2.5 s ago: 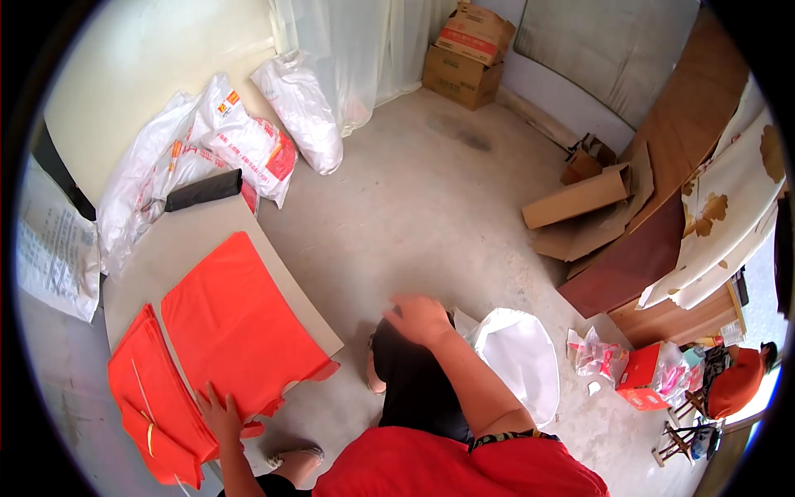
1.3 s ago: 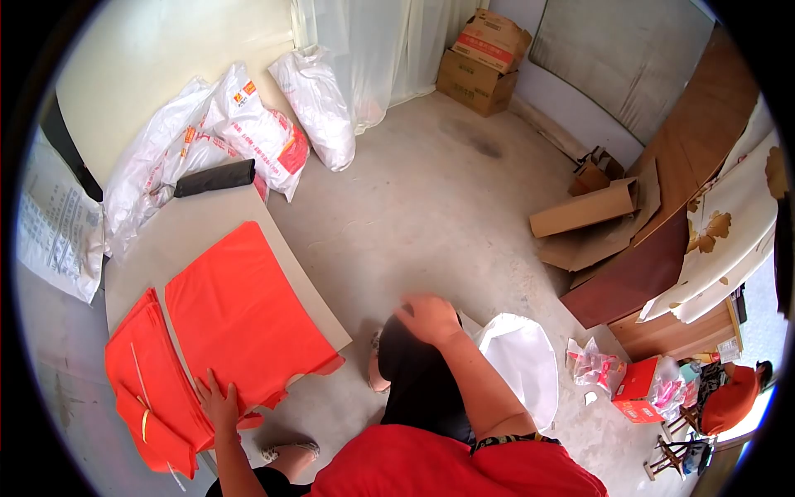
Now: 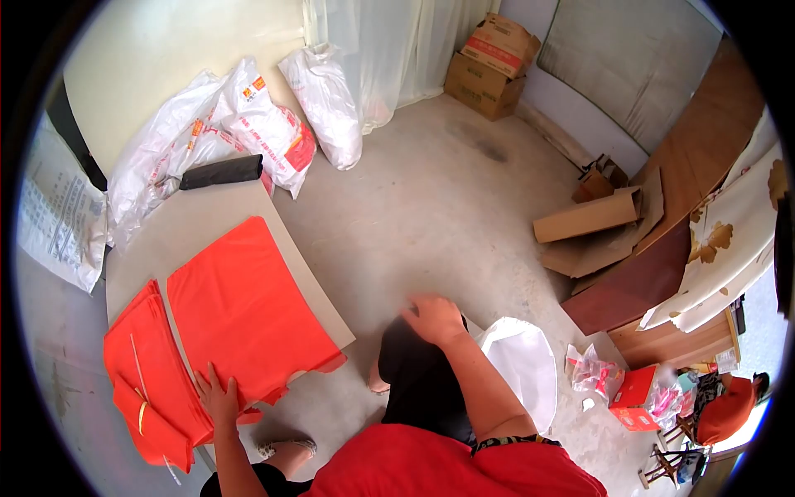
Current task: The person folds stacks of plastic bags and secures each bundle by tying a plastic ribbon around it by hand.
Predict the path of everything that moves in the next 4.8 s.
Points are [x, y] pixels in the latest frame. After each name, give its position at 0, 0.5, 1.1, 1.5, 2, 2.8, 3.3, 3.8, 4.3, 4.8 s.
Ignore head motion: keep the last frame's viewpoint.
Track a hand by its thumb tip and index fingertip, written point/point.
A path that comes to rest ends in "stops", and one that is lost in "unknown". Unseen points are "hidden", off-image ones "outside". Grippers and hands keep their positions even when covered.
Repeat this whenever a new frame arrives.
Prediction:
right hand: [405, 310]/[412, 299] [412, 311]/[419, 302] [411, 311]/[417, 303] [411, 311]/[417, 303] [411, 311]/[416, 303] [411, 311]/[418, 305] [411, 311]/[416, 302] [411, 311]/[416, 303] [389, 318]/[397, 305] [365, 327]/[370, 311]

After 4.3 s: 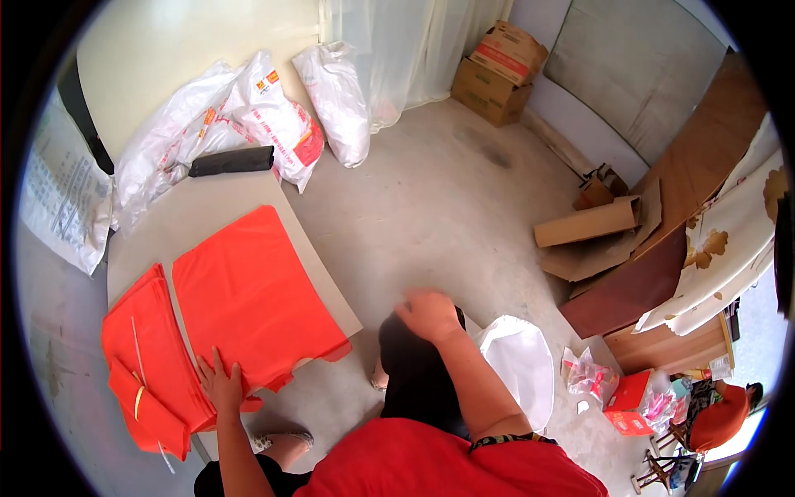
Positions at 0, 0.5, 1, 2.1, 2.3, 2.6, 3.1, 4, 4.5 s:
stack of red and white striped plastic bags: hidden hidden hidden hidden [676, 469] [676, 469] [676, 469] [676, 469] [236, 299]
left hand: [235, 367]/[212, 349] [233, 368]/[210, 349] [238, 377]/[217, 356] [179, 410]/[176, 401] [179, 408]/[177, 400] [176, 414]/[175, 406] [178, 410]/[177, 403] [189, 415]/[186, 412] [181, 399]/[197, 382]
right hand: [398, 306]/[406, 295] [374, 315]/[380, 300] [305, 347]/[299, 316] [388, 265]/[410, 246] [397, 268]/[419, 250] [406, 274]/[427, 255] [399, 285]/[416, 268] [437, 280]/[429, 269] [344, 292]/[315, 294]

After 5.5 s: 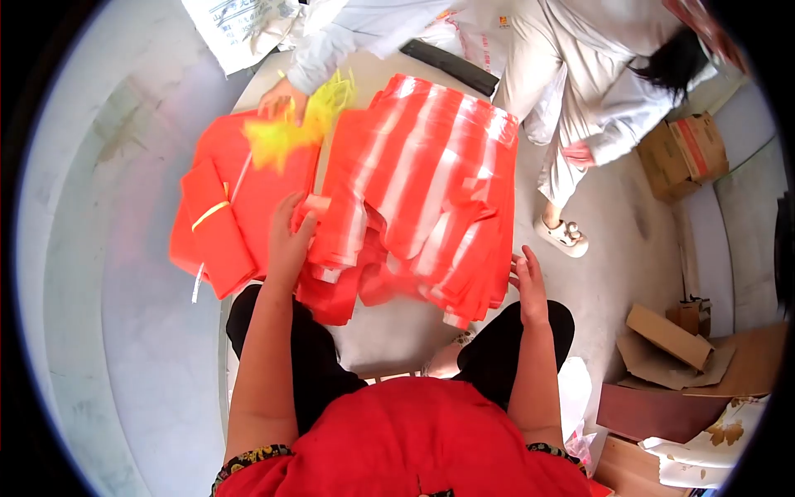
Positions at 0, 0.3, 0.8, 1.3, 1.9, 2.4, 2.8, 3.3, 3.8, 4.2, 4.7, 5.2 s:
stack of red and white striped plastic bags: [420, 193] [419, 187] [411, 180] [411, 190] [415, 205] [388, 191] [376, 175] [357, 190] [350, 197] [342, 194] [346, 179] [349, 176]
left hand: [311, 214]/[301, 196] [332, 218]/[324, 201] [331, 245]/[321, 249] [324, 233]/[316, 220] [321, 233]/[326, 234] [318, 246]/[328, 253] [337, 284]/[329, 264] [295, 264]/[297, 265] [298, 250]/[310, 246] [297, 245]/[313, 239] [312, 261]/[304, 238] [313, 248]/[307, 237]
right hand: [521, 258]/[522, 248] [508, 235]/[516, 224] [491, 218]/[498, 197] [498, 245]/[497, 234] [476, 268]/[491, 241] [367, 277]/[356, 248] [388, 222]/[385, 209] [355, 262]/[358, 245] [330, 304]/[330, 251] [338, 263]/[346, 239] [368, 228]/[368, 214] [360, 229]/[362, 213]

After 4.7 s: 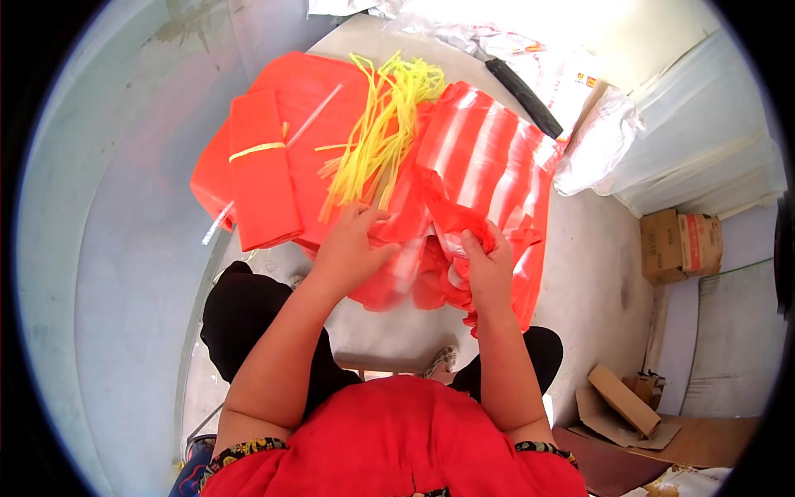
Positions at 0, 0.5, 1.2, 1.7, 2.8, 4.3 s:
stack of red and white striped plastic bags: [478, 184] [478, 183] [476, 193] [473, 194] [469, 199] [469, 199]
bunch of yellow plastic ribbons: [383, 127] [383, 127] [383, 127] [383, 127] [405, 100] [340, 103]
left hand: [389, 245]/[384, 217] [393, 231]/[389, 218] [378, 229]/[378, 211] [368, 213]/[357, 190] [405, 165]/[385, 124] [285, 148]/[281, 114]
right hand: [463, 232]/[460, 219] [460, 232]/[460, 216] [407, 268]/[413, 238] [455, 262]/[454, 234] [506, 264]/[525, 237] [507, 265]/[524, 237]

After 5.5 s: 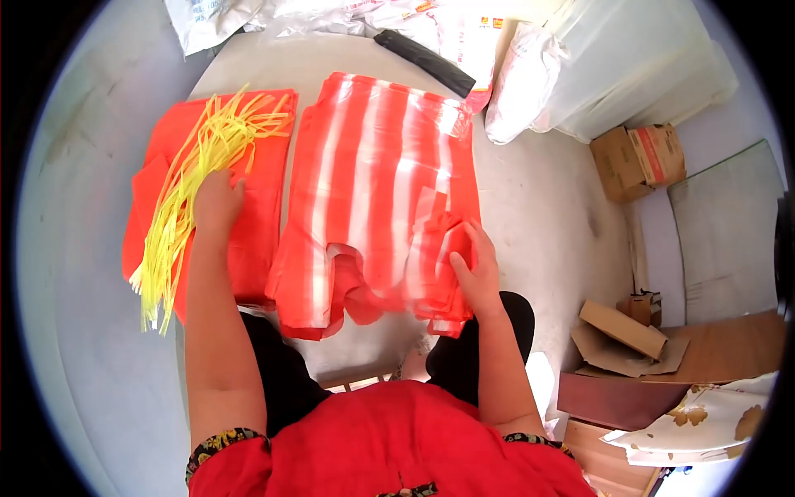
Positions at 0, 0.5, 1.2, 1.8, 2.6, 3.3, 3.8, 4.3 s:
left hand: [246, 183]/[234, 171] [335, 242]/[337, 197] [338, 244]/[339, 203] [341, 248]/[345, 206] [341, 249]/[345, 204] [342, 249]/[345, 205] [345, 261]/[355, 217] [333, 267]/[351, 222]
right hand: [456, 253]/[466, 226] [454, 226]/[457, 202] [466, 258]/[465, 231] [455, 255]/[473, 227] [436, 258]/[463, 222] [452, 281]/[468, 249] [477, 295]/[476, 261] [460, 244]/[470, 211]

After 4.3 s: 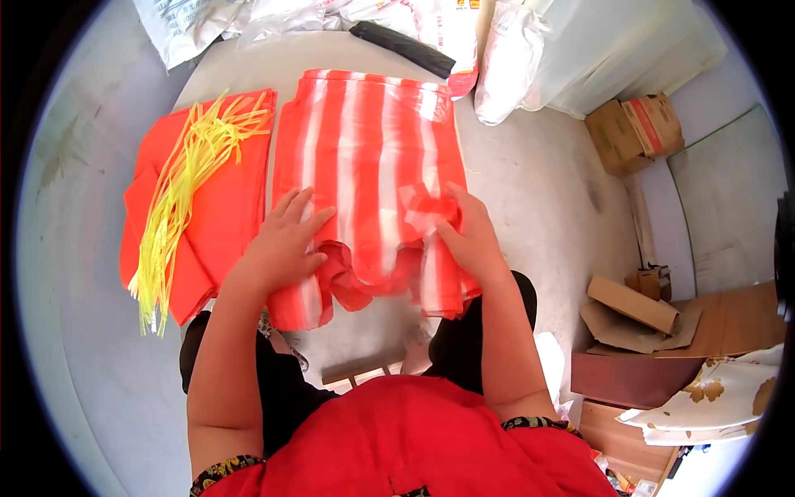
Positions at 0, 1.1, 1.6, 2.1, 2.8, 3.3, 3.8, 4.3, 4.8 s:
left hand: [317, 256]/[330, 209] [323, 248]/[329, 205] [325, 250]/[342, 205] [318, 243]/[337, 203] [317, 235]/[325, 190] [325, 248]/[342, 198] [347, 232]/[358, 219] [338, 234]/[347, 217] [345, 230]/[350, 217]
right hand: [445, 222]/[453, 187] [452, 234]/[465, 207] [457, 232]/[464, 203] [473, 267]/[468, 240] [405, 254]/[376, 220] [404, 249]/[369, 217] [395, 246]/[372, 215] [381, 228]/[378, 199] [380, 254]/[371, 211]

